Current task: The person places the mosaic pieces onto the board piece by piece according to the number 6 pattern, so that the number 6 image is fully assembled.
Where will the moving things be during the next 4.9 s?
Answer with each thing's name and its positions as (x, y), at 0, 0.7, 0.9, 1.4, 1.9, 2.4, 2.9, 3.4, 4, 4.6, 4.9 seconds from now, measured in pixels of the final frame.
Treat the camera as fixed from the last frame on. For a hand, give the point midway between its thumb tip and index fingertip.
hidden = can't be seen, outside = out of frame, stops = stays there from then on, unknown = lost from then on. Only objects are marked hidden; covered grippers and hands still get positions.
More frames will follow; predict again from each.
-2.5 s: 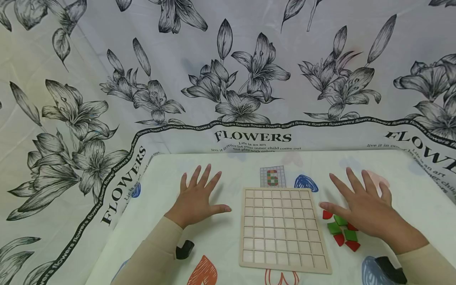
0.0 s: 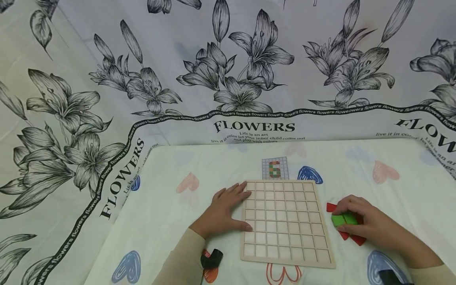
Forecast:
green square mosaic piece: (338, 220) (342, 216) (343, 213) (345, 208) (342, 207) (329, 203) (316, 195) (296, 188) (286, 181) (282, 189) (281, 192)
right hand: (334, 222) (335, 218) (337, 216) (338, 210) (338, 208) (328, 204) (313, 196) (293, 187) (283, 181) (280, 187) (279, 190)

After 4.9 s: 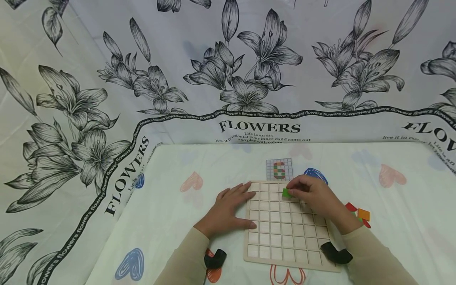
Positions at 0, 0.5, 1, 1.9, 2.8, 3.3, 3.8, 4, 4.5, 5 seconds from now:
right hand: (284, 191) (283, 194) (282, 195) (281, 190) (288, 179) (293, 176) (303, 174) (310, 173) (324, 175) (332, 183)

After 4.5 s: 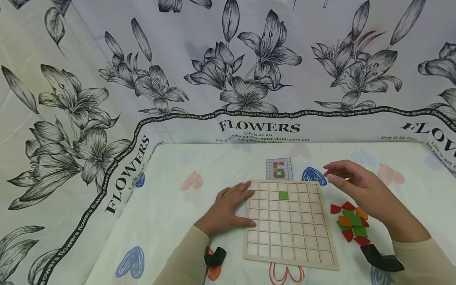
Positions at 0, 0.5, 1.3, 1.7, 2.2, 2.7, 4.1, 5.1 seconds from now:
red quarter-circle mosaic piece: (335, 209) (335, 209) (335, 209) (335, 209) (337, 205) (339, 202) (335, 200) (321, 200)
right hand: (323, 174) (331, 182) (330, 201) (327, 208) (330, 207) (330, 205) (330, 197) (321, 199)

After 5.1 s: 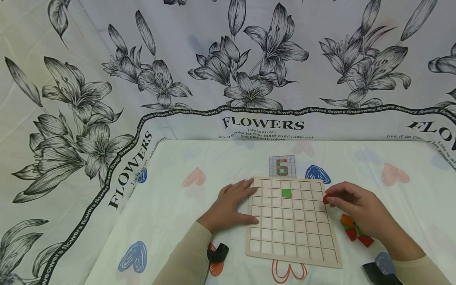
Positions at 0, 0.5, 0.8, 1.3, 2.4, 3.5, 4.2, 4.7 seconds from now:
red quarter-circle mosaic piece: (326, 199) (319, 198) (315, 195) (301, 188) (279, 179) (277, 192) stops
right hand: (325, 197) (318, 197) (313, 193) (298, 187) (277, 176) (275, 189) (273, 190) (272, 181)

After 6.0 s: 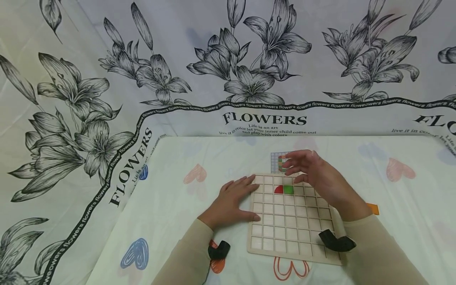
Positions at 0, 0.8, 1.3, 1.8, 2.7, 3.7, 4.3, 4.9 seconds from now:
right hand: (293, 155) (312, 151) (325, 153) (337, 162) (356, 179) (353, 191) (346, 214) (347, 212)

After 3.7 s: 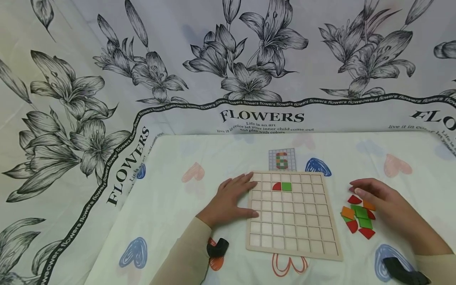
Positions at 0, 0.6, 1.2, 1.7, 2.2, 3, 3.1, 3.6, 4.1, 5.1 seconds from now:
orange square mosaic piece: (348, 213) (348, 213) (349, 206) (354, 199) (355, 195) (352, 196) (352, 196) (351, 195) (346, 193) (341, 195)
right hand: (350, 188) (343, 210) (345, 208) (349, 200) (353, 194) (352, 194) (352, 194) (351, 193) (347, 193) (342, 196)

